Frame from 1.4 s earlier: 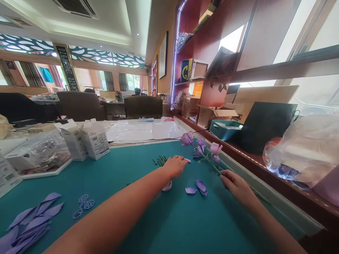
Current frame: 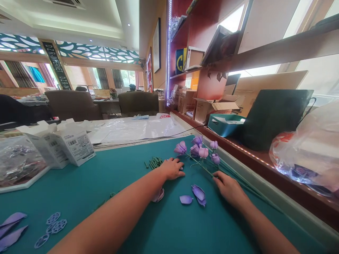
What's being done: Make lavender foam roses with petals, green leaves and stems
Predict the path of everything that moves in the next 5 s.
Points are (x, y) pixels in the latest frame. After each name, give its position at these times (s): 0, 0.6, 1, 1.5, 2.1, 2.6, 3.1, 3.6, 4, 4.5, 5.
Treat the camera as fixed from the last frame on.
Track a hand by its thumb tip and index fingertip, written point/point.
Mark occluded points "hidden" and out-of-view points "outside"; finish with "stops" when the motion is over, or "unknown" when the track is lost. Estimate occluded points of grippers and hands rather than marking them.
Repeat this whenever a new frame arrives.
short green stem piece with red tip: hidden hidden hidden hidden hidden hidden hidden hidden (143, 169) (59, 229) (60, 231)
left hand: (186, 175)/(184, 167) (185, 176)/(185, 166) (163, 192)/(168, 180) (75, 227)/(94, 209) outside (58, 250)/(69, 252) (54, 245)/(64, 248) (56, 244)/(66, 247) (58, 245)/(70, 247) (48, 239)/(68, 232) (49, 246)/(59, 250)
right hand: (214, 177)/(212, 180) (212, 177)/(209, 179) (215, 179)/(211, 177) (209, 177)/(206, 174) (147, 200)/(148, 187) (166, 166)/(166, 162) (169, 173)/(170, 172) (155, 166)/(156, 165) (146, 168)/(148, 170) (65, 227)/(62, 232) (65, 231)/(65, 228)

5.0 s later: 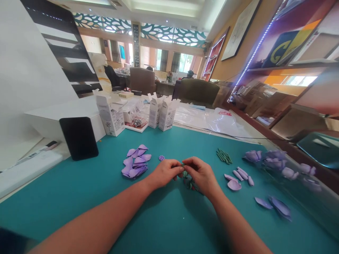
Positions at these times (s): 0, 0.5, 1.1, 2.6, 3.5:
short green stem piece with red tip: (183, 165) (180, 159) (180, 162) (184, 166) (183, 166)
left hand: (183, 170)/(183, 175) (180, 162)/(181, 163) (180, 165)/(182, 165) (182, 172)/(186, 170) (181, 171)/(186, 171)
right hand: (185, 166)/(182, 165) (204, 157)/(199, 156) (185, 179)/(187, 183) (185, 165)/(185, 166) (184, 165)/(184, 168)

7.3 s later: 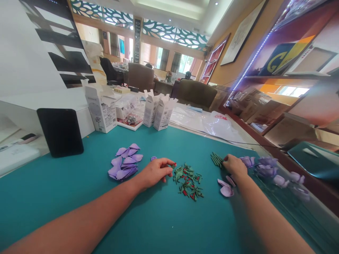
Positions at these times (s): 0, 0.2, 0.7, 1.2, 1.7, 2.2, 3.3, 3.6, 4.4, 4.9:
short green stem piece with red tip: (174, 164) (173, 165) (175, 166) (176, 169) (176, 170) (179, 170) (178, 172) (178, 170) (173, 175) (172, 176)
left hand: (173, 170)/(175, 167) (173, 170)/(176, 167) (174, 172)/(177, 169) (174, 174)/(178, 171) (176, 176)/(178, 174) (175, 176)/(178, 172) (174, 178)/(176, 178) (174, 178)/(177, 178) (74, 134)/(24, 117) (78, 133)/(32, 120)
right hand: (226, 163)/(224, 161) (226, 160)/(225, 155) (192, 160)/(192, 154) (183, 165)/(186, 170) (177, 168)/(181, 171) (186, 163)/(190, 161) (181, 168)/(186, 170) (179, 169)/(185, 170) (179, 171)/(182, 169) (179, 169)/(182, 169)

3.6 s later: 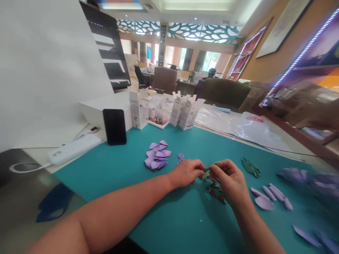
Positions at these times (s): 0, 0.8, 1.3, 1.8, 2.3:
short green stem piece with red tip: (209, 168) (202, 172) stops
left hand: (204, 175)/(206, 176) (124, 127)/(99, 114) (125, 127)/(101, 116) (123, 129)/(100, 119) (117, 138)/(112, 128)

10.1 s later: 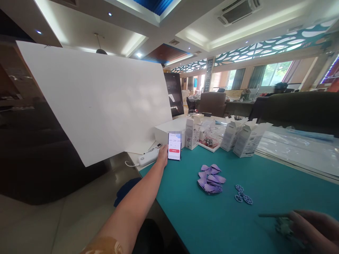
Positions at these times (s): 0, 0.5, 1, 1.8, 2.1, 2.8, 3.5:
short green stem piece with red tip: hidden (275, 213) (293, 208) (292, 206) (287, 202) (283, 200) (285, 203)
left hand: (169, 143)/(171, 146) (178, 140)/(179, 141) (292, 209)/(291, 210) (292, 210)/(290, 213) (291, 205)/(291, 212) (291, 201)/(288, 208) (285, 204)/(291, 209)

